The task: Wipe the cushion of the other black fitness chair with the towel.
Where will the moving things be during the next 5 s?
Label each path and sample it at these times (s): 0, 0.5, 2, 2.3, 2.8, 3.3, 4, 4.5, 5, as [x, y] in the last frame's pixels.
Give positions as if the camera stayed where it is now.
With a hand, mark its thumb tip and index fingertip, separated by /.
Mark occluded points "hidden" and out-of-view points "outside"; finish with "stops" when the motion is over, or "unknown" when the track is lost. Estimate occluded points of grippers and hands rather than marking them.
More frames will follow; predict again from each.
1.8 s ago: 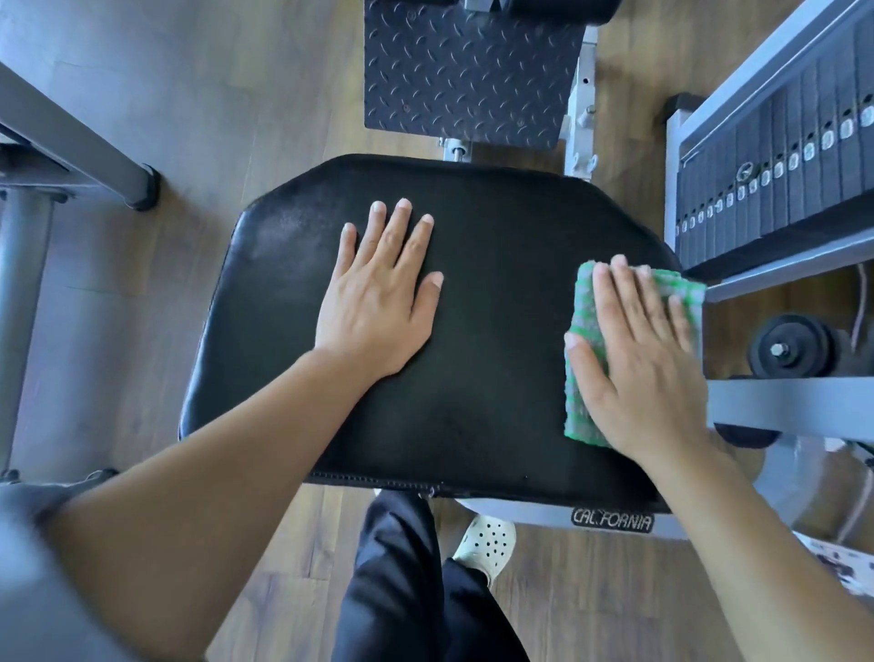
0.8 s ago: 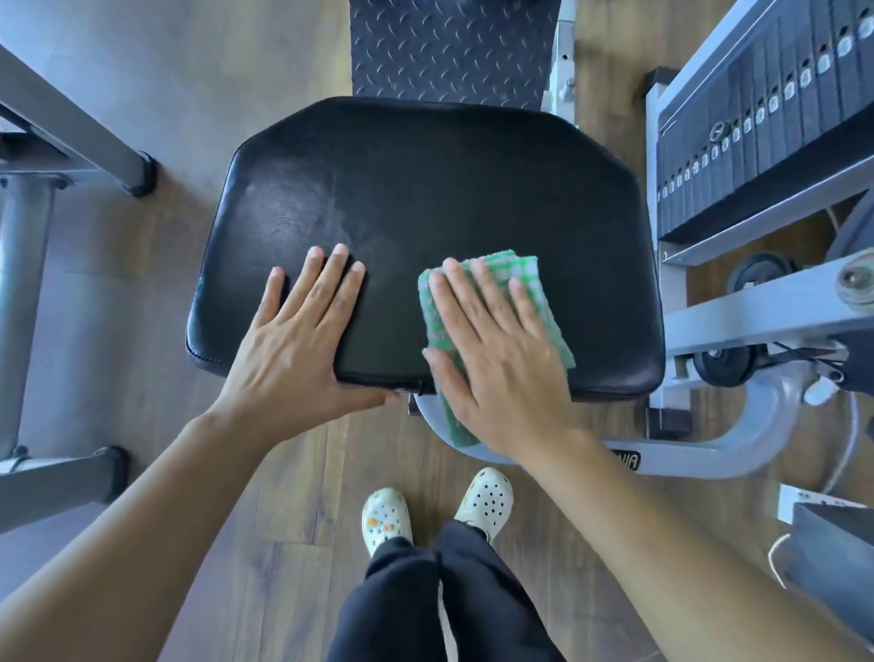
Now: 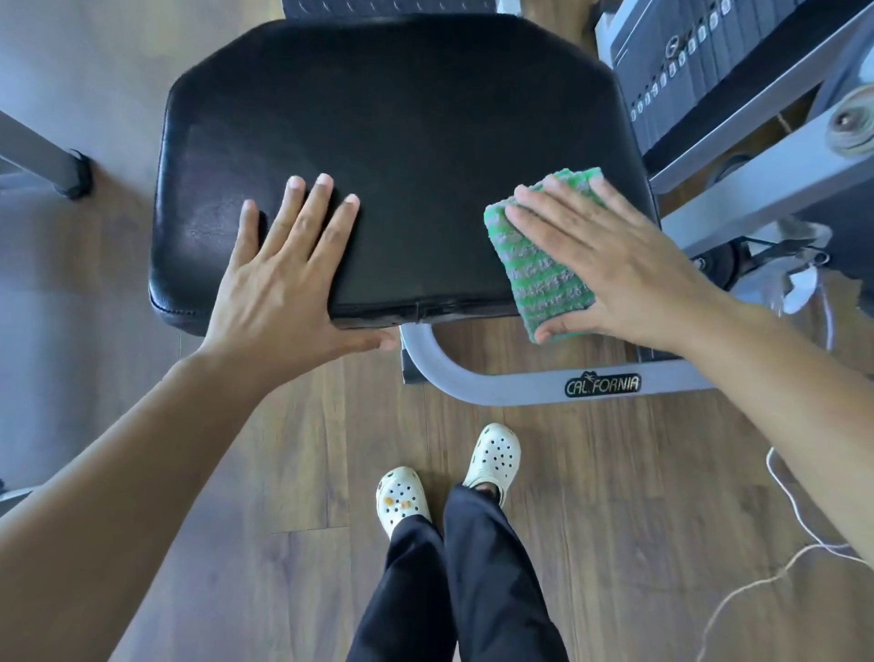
green checkered towel: [560, 252] [470, 257] [617, 253] [582, 179] [582, 155] [530, 94] [433, 102] [434, 63] [445, 88]
left hand: [395, 335]/[339, 198] [382, 333]/[342, 199] [402, 281]/[351, 201] [442, 179]/[410, 122] [447, 161]/[416, 115] [390, 99]/[354, 54] [349, 72]/[329, 33] [332, 88]/[316, 47] [480, 61]/[470, 28]
right hand: [534, 334]/[517, 203] [446, 330]/[444, 208] [572, 246]/[608, 175] [541, 144]/[599, 93] [555, 117]/[612, 77] [486, 62]/[530, 21] [393, 95]/[416, 35] [418, 27]/outside [527, 76]/[552, 35]

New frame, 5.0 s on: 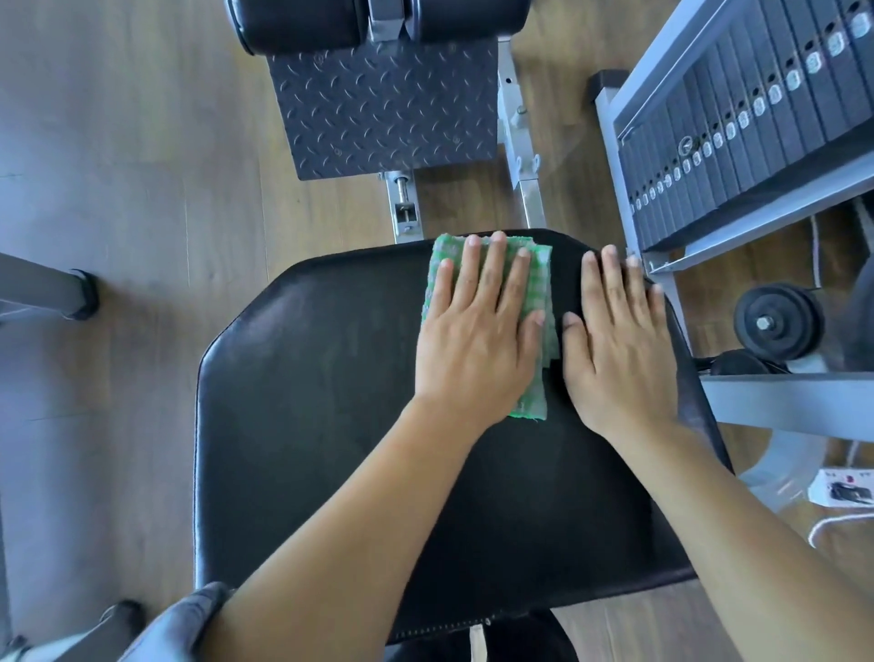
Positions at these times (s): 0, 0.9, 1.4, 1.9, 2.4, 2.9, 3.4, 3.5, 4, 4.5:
green checkered towel: [489, 325] [359, 314] [346, 344] [349, 371] [322, 368] [366, 370] [344, 402] [304, 378] [275, 370] [282, 393]
left hand: [529, 309]/[510, 256] [408, 289]/[367, 234] [399, 322]/[353, 263] [397, 356]/[361, 290] [373, 354]/[344, 286] [407, 370]/[394, 298] [386, 399]/[371, 325] [351, 360]/[323, 293] [321, 346]/[286, 282] [330, 371]/[288, 306]
right hand: [577, 313]/[597, 256] [561, 309]/[595, 249] [561, 312]/[594, 250] [562, 312]/[596, 248] [472, 345]/[481, 279] stops

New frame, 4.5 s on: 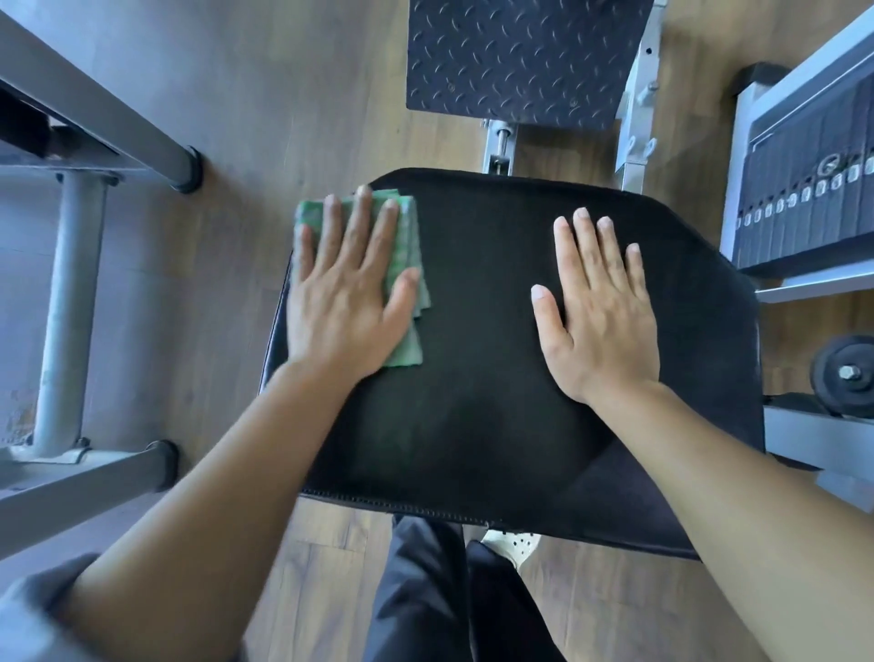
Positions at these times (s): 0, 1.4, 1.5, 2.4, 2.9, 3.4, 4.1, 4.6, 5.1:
green checkered towel: [361, 278] [347, 472] [317, 467] [517, 466] [342, 458] [357, 421] [418, 293] [433, 273] [451, 245]
left hand: [408, 270]/[385, 203] [392, 488]/[389, 415] [362, 476]/[350, 402] [543, 544]/[578, 440] [419, 506]/[389, 377] [422, 421]/[380, 333] [477, 292]/[433, 214] [490, 272]/[451, 196] [510, 246]/[479, 169]
right hand: [544, 283]/[570, 221] [584, 455]/[607, 382] [583, 454]/[606, 380] [582, 529]/[646, 428] [577, 537]/[640, 428] [604, 388]/[638, 315] [587, 384]/[628, 317] stops

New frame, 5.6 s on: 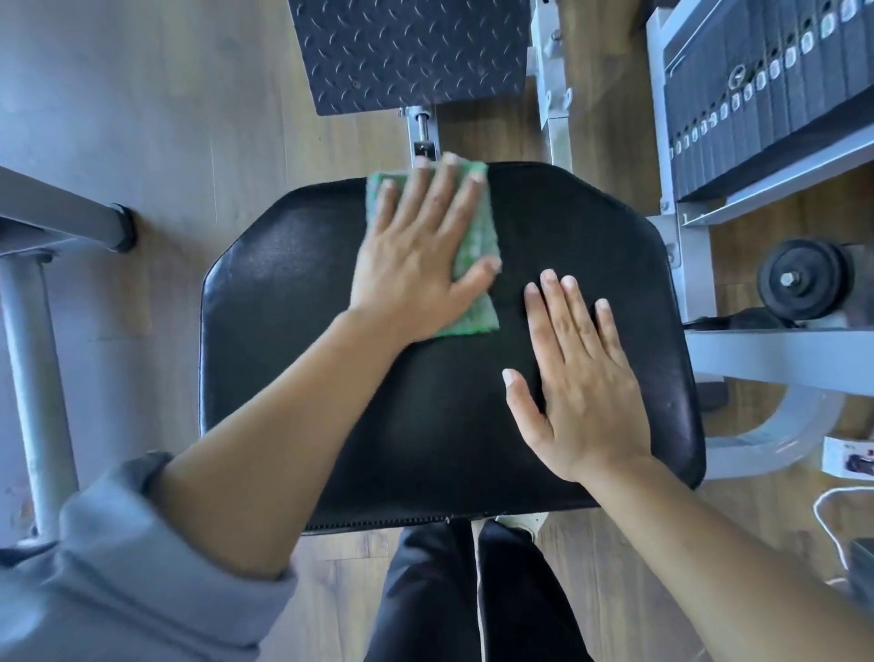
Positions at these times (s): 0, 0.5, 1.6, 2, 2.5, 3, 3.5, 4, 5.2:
green checkered towel: [434, 250] [458, 259] [280, 320] [346, 315] [367, 315] [425, 300] [413, 330] [410, 325] [549, 298]
left hand: [489, 257]/[472, 175] [492, 286]/[515, 206] [340, 325]/[318, 245] [395, 325]/[380, 241] [418, 325]/[401, 240] [475, 315]/[470, 230] [337, 278]/[318, 219] stops
right hand: [513, 361]/[539, 289] [514, 361]/[541, 287] [515, 361]/[543, 287] [513, 363]/[538, 288] [514, 364]/[539, 289] [513, 363]/[538, 288] [515, 364]/[536, 291] [365, 296]/[403, 229] [495, 274]/[549, 207]

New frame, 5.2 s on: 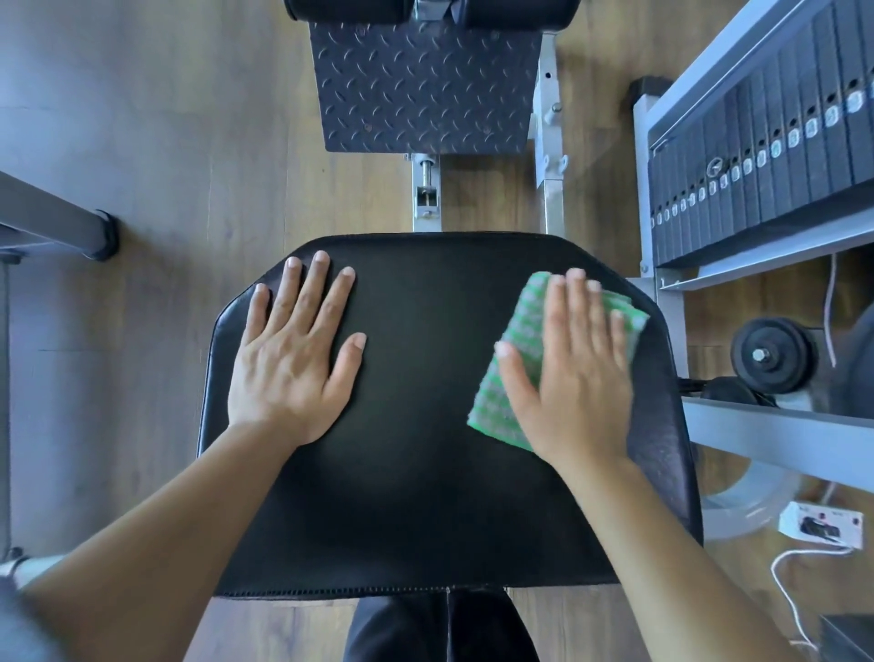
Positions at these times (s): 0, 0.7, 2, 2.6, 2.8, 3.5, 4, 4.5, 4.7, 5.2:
green checkered towel: [557, 366] [607, 370] [581, 412] [488, 289] [543, 285] [595, 306] [555, 336] [602, 394] [554, 400] [588, 440]
left hand: [352, 330]/[340, 268] [352, 328]/[340, 267] [353, 330]/[341, 269] [354, 331]/[342, 269] [353, 329]/[341, 267] [352, 329]/[340, 268] [355, 330]/[341, 267] [364, 338]/[344, 277] [421, 405]/[401, 332] [434, 425]/[414, 355]
right hand: [510, 341]/[564, 281] [566, 335]/[634, 290] [535, 382]/[600, 328] [439, 269]/[475, 215] [496, 249]/[537, 231] [561, 255]/[597, 256] [509, 320]/[557, 257] [552, 375]/[606, 309] [503, 389]/[546, 318] [537, 426]/[584, 355]

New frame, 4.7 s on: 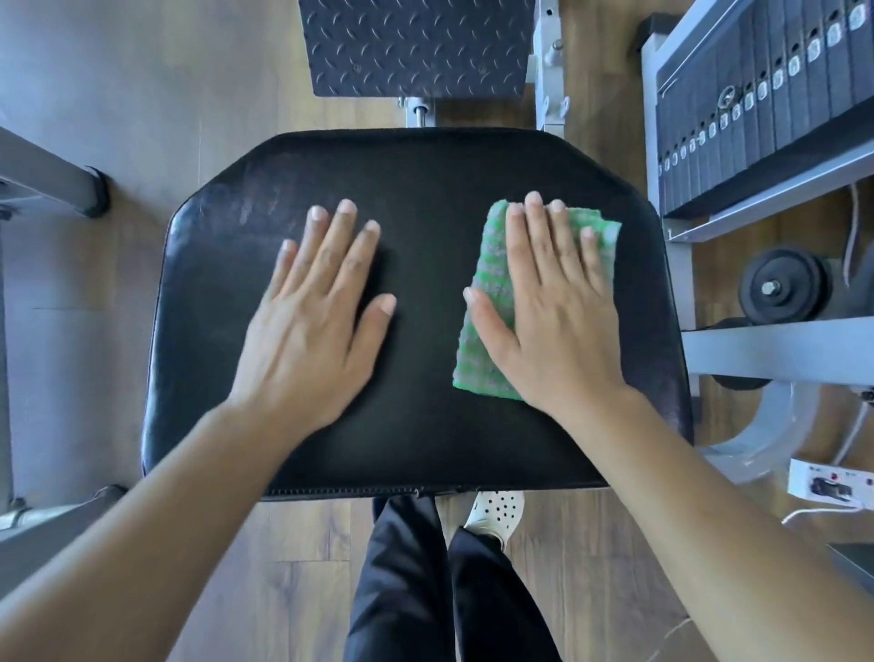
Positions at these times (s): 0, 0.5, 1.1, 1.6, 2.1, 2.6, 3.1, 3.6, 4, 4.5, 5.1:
green checkered towel: [535, 303] [571, 345] [527, 358] [576, 334] [599, 391] [617, 428] [549, 421] [553, 379] [591, 344] [586, 306] [574, 256]
left hand: [384, 293]/[364, 221] [401, 320]/[382, 250] [400, 321]/[384, 251] [399, 320]/[381, 252] [400, 321]/[385, 252] stops
right hand: [476, 283]/[525, 210] [513, 322]/[566, 248] [467, 342]/[514, 260] [520, 309]/[571, 237] [543, 369]/[592, 293] [550, 417]/[594, 330] [478, 421]/[517, 326] [489, 369]/[531, 285] [531, 316]/[594, 249] [534, 276]/[599, 214] [520, 223]/[585, 164]

